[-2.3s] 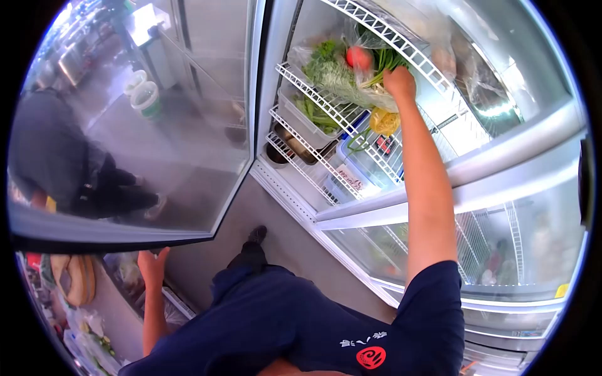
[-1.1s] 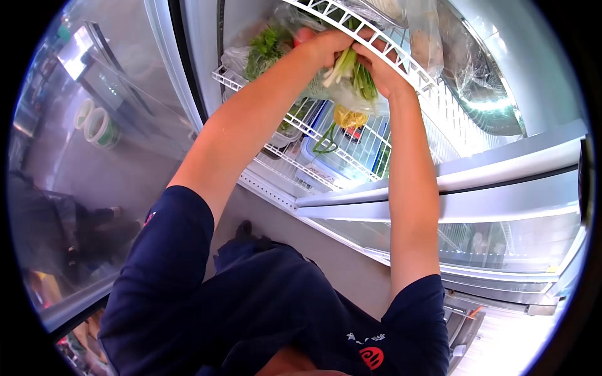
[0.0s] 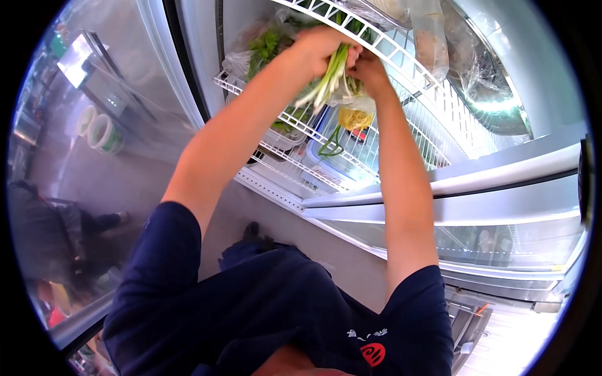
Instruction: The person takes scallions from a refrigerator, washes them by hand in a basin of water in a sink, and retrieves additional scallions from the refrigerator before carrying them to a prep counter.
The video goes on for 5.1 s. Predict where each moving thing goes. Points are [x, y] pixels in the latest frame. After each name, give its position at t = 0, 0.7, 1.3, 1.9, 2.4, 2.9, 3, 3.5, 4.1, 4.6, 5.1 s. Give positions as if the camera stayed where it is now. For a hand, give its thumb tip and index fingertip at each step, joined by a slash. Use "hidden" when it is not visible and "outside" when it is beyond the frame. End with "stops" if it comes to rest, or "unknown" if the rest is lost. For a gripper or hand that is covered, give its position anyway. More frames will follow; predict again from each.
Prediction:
bunch of scallions: [339, 58] [259, 151] [319, 213] [375, 279] [369, 313] [406, 334] [413, 337] [431, 343] [450, 337] [447, 339] [441, 348]
glass refrigerator door: [99, 164] [99, 164] [99, 164] [111, 176] [123, 169] [229, 231] [293, 227] [395, 241] [445, 287] stops
left hand: [357, 39]/[356, 44] [255, 208]/[262, 195] [304, 253]/[311, 237] [230, 316]/[224, 307] [142, 297]/[125, 284] [271, 308]/[262, 286] [299, 290]/[296, 268] [361, 237]/[360, 210] [391, 270]/[389, 264] [457, 285]/[461, 283] [454, 277]/[455, 273]
right hand: [346, 62]/[345, 51] [349, 34]/[349, 29] [308, 270]/[306, 215] [362, 291]/[359, 283] [355, 324]/[357, 318] [394, 341]/[396, 335] [401, 343]/[403, 338] [424, 346]/[427, 340] [444, 338]/[447, 334] [443, 340]/[445, 335] [437, 349]/[439, 346]

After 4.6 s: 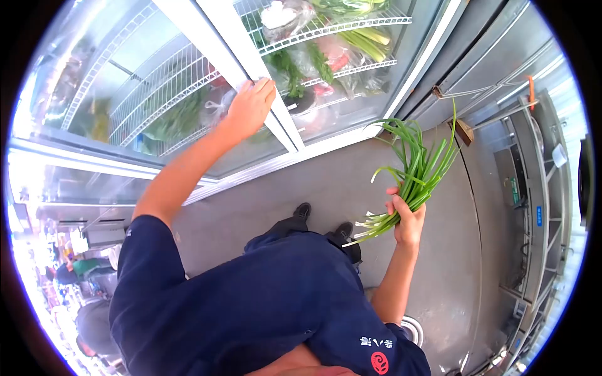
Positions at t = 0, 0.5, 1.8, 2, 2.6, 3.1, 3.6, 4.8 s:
bunch of scallions: [412, 188] [428, 214] [483, 207] [488, 221] [482, 228] [485, 220] [490, 218] [491, 216]
glass refrigerator door with blue sticker: [334, 47] [334, 47] [478, 132] [470, 140] [447, 116] [447, 119] [459, 109] [482, 96]
clear bag of long thin greens: [350, 83] [350, 83] [350, 83] [350, 83] [345, 82] [351, 97] [349, 83] [356, 83]
left hand: [265, 103]/[272, 92] [273, 97]/[270, 93] [345, 191]/[347, 183] [344, 136]/[343, 133] [344, 90]/[338, 93] [342, 121]/[341, 118] [345, 97]/[342, 97] [277, 127]/[262, 118]
right hand: [397, 198]/[402, 183] [414, 223]/[415, 213] [481, 205]/[478, 201] [485, 218]/[487, 217] [490, 225]/[487, 223] [496, 217]/[492, 216] [497, 218]/[493, 216] [493, 211]/[491, 209]

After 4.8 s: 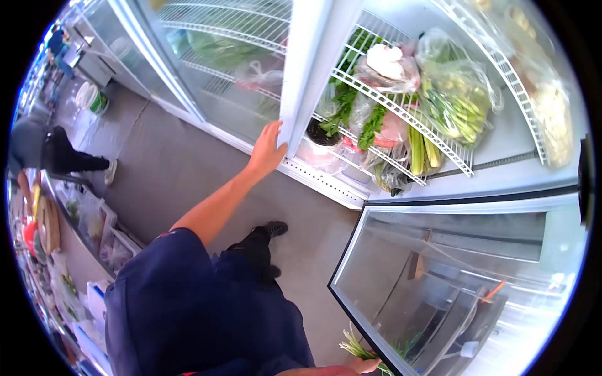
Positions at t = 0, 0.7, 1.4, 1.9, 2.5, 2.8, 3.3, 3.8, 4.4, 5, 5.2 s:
bunch of scallions: [374, 355] [375, 361] [364, 354] [361, 352] [360, 349] [359, 351] [360, 352] [361, 354] [366, 354] stops
glass refrigerator door with blue sticker: [456, 277] [467, 281] [483, 285] [475, 294] [469, 284] [462, 288] [459, 283] [444, 295] [434, 303] [430, 286] [429, 285]
clear bag of pale green stalk vegetables: [453, 99] [453, 99] [453, 99] [453, 99] [460, 87] [455, 61] [455, 82] [444, 120] stops
left hand: [285, 145]/[281, 124] [287, 123]/[280, 109] [343, 125]/[352, 118] [408, 155]/[426, 140] [456, 119]/[476, 101] [462, 61]/[456, 40] [459, 95]/[473, 71] [384, 164]/[403, 154] [318, 226]/[335, 212] [425, 157]/[439, 153] [422, 156]/[432, 159]

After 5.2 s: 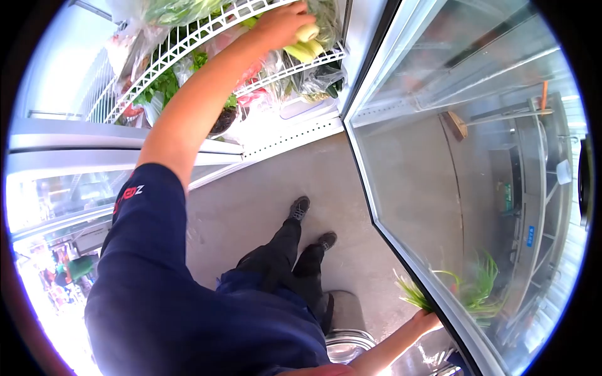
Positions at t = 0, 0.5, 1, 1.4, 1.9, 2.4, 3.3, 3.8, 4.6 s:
bunch of scallions: [444, 301] [444, 301] [443, 299] [441, 303] [443, 297] [410, 318] [215, 281] [180, 208] [134, 288]
glass refrigerator door with blue sticker: [470, 160] [468, 157] [466, 159] [466, 162] [468, 167] [473, 186] [285, 148] [213, 22] [206, 13]
thick pale green celtuce stalks: [301, 39] [296, 45] [288, 53] [281, 38] stops
left hand: [290, 34]/[309, 23] [318, 34]/[317, 12] [296, 28]/[287, 19] [298, 28]/[304, 15] [270, 228]/[276, 221] [226, 283]/[227, 277] [180, 303]/[180, 298] [179, 305]/[179, 301] [164, 324]/[159, 318]
right hand: [455, 301]/[456, 291] [453, 302]/[456, 292] [452, 301]/[456, 292] [454, 301]/[456, 291] [451, 297]/[451, 285] [412, 311]/[418, 306] [199, 271]/[205, 257] [162, 193]/[169, 190] [143, 298]/[137, 288]

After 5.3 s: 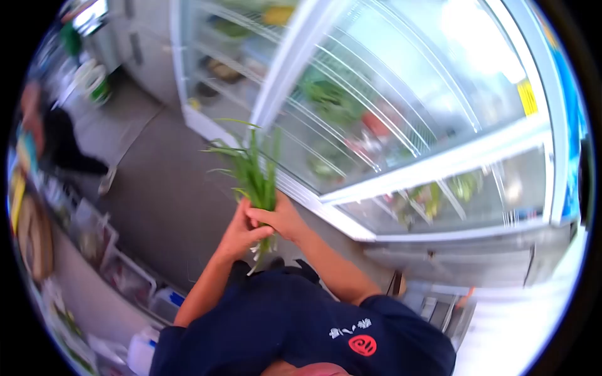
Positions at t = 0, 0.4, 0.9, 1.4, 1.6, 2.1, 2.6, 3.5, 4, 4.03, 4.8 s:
bunch of scallions: [261, 193] [347, 214] [396, 245] [400, 251] [399, 249] [378, 228] [380, 230] [446, 316] [453, 318] [455, 319] [456, 338]
left hand: [276, 233]/[264, 200] [324, 241]/[321, 205] [394, 251]/[410, 247] [399, 246]/[416, 241] [397, 241]/[412, 234] [371, 222]/[376, 216] [385, 232]/[387, 225] [441, 320]/[451, 308] [455, 322]/[455, 318] [456, 322]/[456, 319] [458, 341]/[458, 340]
right hand: [250, 210]/[251, 203] [336, 220]/[337, 212] [393, 253]/[392, 238] [399, 253]/[397, 241] [402, 249]/[398, 234] [413, 222]/[391, 219] [383, 224]/[392, 201] [457, 309]/[454, 312] [461, 313]/[459, 314] [461, 314]/[460, 316] [458, 337]/[456, 337]

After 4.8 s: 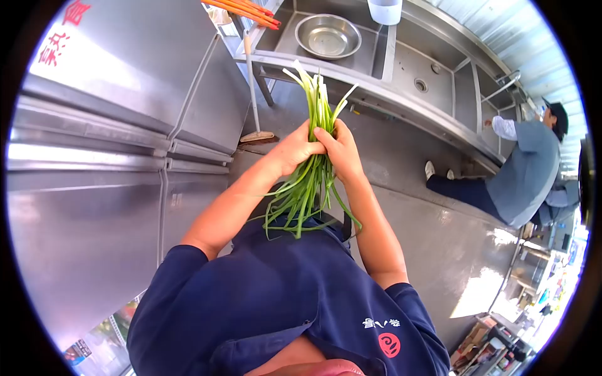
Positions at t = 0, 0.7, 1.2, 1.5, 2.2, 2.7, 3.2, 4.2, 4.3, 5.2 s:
bunch of scallions: [315, 150] [342, 14] [331, 40] [330, 48] [329, 39] [330, 36] [326, 44] [323, 20] [322, 5] [317, 14]
left hand: [329, 146]/[333, 123] [328, 8]/[316, 10] [303, 19]/[303, 20] [317, 24]/[318, 24] [321, 32]/[313, 36] [328, 29]/[321, 30] [323, 36]/[321, 37] [329, 15]/[328, 18] outside/[327, 2] [324, 17]/[323, 18]
right hand: [318, 131]/[320, 127] [340, 2]/[346, 3] [326, 31]/[331, 27] [325, 39]/[328, 38] [341, 33]/[344, 31] [336, 24]/[339, 25] [328, 40]/[334, 39] [343, 28]/[344, 27] [350, 32]/[351, 32] [377, 45]/[376, 45]

